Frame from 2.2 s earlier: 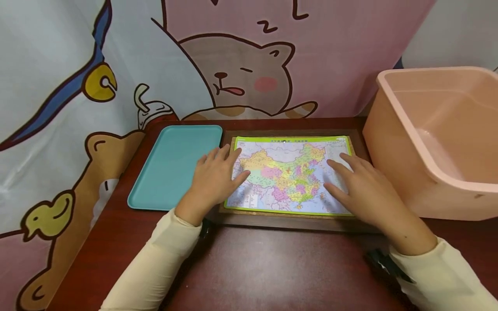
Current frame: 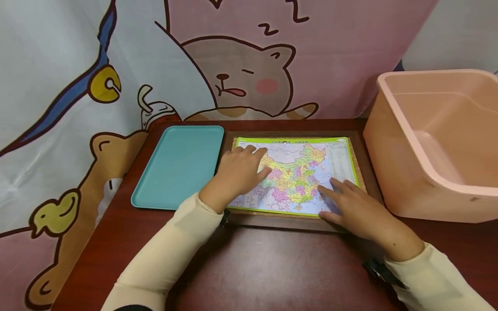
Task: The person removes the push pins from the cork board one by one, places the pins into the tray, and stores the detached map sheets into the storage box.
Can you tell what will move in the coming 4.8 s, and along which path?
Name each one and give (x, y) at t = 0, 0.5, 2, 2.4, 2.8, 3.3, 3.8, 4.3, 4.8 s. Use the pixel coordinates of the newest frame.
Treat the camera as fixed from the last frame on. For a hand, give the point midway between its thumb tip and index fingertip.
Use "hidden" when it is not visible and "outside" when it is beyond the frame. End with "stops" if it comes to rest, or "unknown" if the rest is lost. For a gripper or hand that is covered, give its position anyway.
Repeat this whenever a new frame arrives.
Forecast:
left hand: (275, 161) (282, 153) (287, 140) (289, 140) (291, 140) stops

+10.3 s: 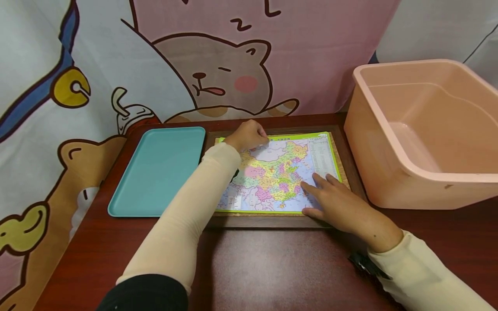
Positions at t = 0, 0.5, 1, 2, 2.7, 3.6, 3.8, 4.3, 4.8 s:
small metal push pin: (268, 140) (267, 140) (266, 138) (257, 140) (253, 141) (229, 141) (222, 141) (202, 146) (193, 150)
left hand: (272, 143) (272, 142) (271, 140) (262, 142) (259, 143) (235, 142) (227, 142) (207, 146) (198, 150)

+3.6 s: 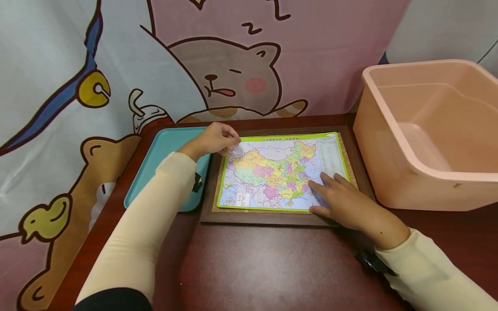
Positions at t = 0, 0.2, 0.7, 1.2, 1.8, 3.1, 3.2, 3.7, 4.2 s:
small metal push pin: (239, 140) (232, 140) (212, 145) (204, 149) (201, 155) (201, 157) (201, 157) (202, 157) hidden
left hand: (245, 141) (237, 141) (218, 145) (209, 149) (205, 154) (205, 157) (206, 157) (206, 156) (208, 153)

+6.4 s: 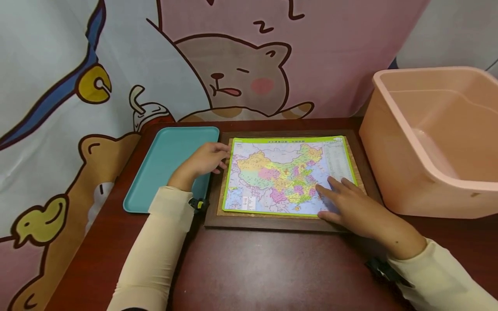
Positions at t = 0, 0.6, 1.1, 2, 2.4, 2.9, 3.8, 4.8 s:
right hand: (321, 200) (321, 200) (321, 201) (321, 201) (321, 200) (321, 201) (386, 212) outside

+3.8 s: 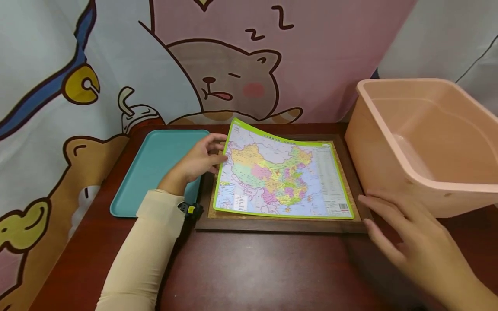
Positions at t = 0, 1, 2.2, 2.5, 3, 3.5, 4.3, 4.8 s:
green-bordered map sheet: (280, 175) (281, 176) (279, 166) (276, 161) (276, 151) (282, 140) stops
left hand: (234, 147) (235, 147) (228, 140) (224, 136) (221, 132) (219, 126) stops
right hand: (370, 211) (473, 198) (471, 198) (470, 197) (472, 196) (470, 198) (431, 214) (421, 219)

